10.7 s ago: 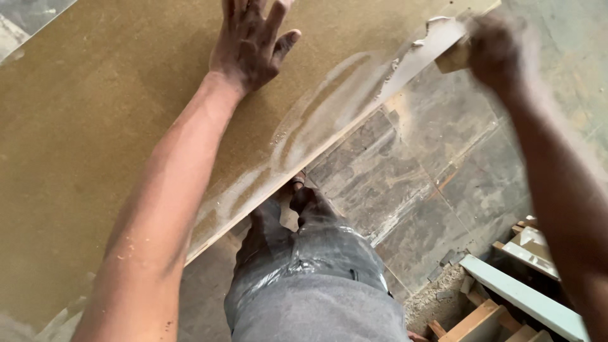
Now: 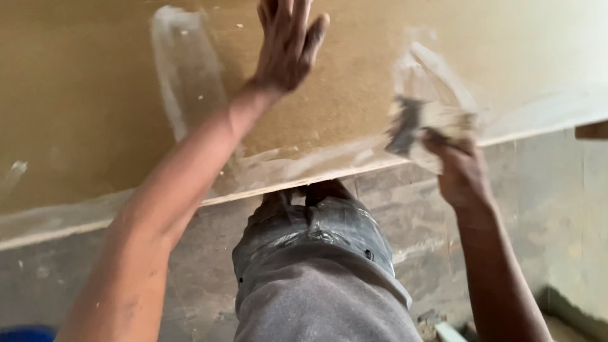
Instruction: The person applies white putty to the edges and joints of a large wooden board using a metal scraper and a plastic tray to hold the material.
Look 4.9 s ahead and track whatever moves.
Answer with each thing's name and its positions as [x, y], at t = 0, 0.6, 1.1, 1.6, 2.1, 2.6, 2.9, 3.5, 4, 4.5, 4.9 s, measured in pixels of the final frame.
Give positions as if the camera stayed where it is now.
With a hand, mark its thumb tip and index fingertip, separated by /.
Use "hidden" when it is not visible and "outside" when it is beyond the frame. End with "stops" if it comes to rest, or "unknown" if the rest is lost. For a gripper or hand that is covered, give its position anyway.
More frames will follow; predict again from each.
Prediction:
metal putty scraper: [427, 131] [199, 39] outside outside outside outside outside outside outside outside [22, 89]
left hand: [313, 25]/outside [112, 132]/[89, 109] outside outside outside outside outside outside outside outside outside
right hand: [416, 135]/[409, 127] [215, 43]/[194, 22] outside outside outside outside outside outside outside outside [2, 95]/[38, 64]

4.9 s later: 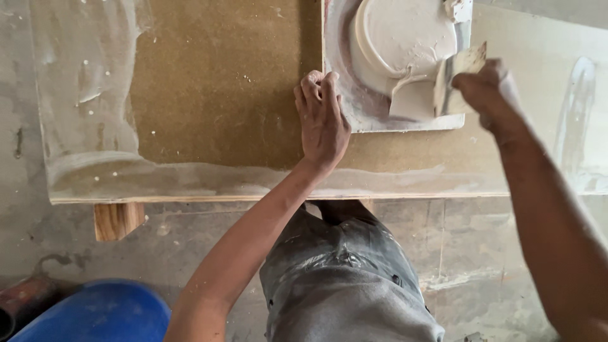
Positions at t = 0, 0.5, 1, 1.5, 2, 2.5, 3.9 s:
metal putty scraper: [459, 79] [468, 37] [431, 101] [400, 116] [465, 83] [406, 116] [450, 110]
left hand: [335, 96]/[332, 70] [330, 95]/[334, 69] [341, 94]/[338, 66] [339, 93]/[335, 66] [343, 98]/[327, 69] [344, 97]/[328, 69] [348, 99]/[340, 72]
right hand: [457, 81]/[486, 65] [454, 49]/[470, 42] [441, 100]/[425, 92] [418, 116]/[397, 111] [458, 86]/[451, 73] [438, 119]/[412, 110] [450, 121]/[435, 114]

